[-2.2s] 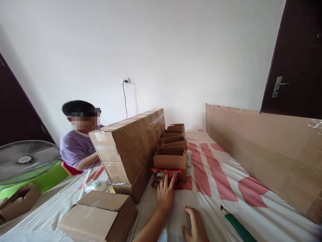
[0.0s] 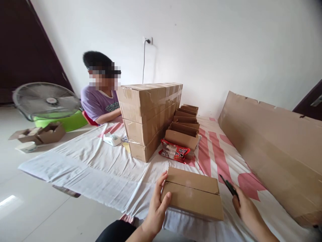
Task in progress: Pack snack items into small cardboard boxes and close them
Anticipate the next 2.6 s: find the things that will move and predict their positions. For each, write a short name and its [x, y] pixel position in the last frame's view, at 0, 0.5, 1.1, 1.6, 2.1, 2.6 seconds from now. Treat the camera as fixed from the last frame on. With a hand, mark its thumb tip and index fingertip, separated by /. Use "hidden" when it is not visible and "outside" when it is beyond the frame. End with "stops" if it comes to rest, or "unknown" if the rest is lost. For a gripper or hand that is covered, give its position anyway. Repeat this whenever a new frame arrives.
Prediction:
small taped cardboard box: [192, 193] [193, 195] [196, 195] stops
green utility knife: [229, 187] [180, 178] [200, 184] [225, 191] [234, 196] hidden
left hand: [168, 191]/[166, 175] [171, 187]/[169, 173] [172, 187]/[170, 174] [175, 188]/[174, 178] [175, 188]/[176, 178] [176, 188]/[178, 178]
right hand: [236, 195]/[229, 184] [192, 181]/[180, 174] [215, 186]/[198, 181] [238, 195]/[222, 189] [237, 198]/[230, 191] [221, 187]/[215, 185]

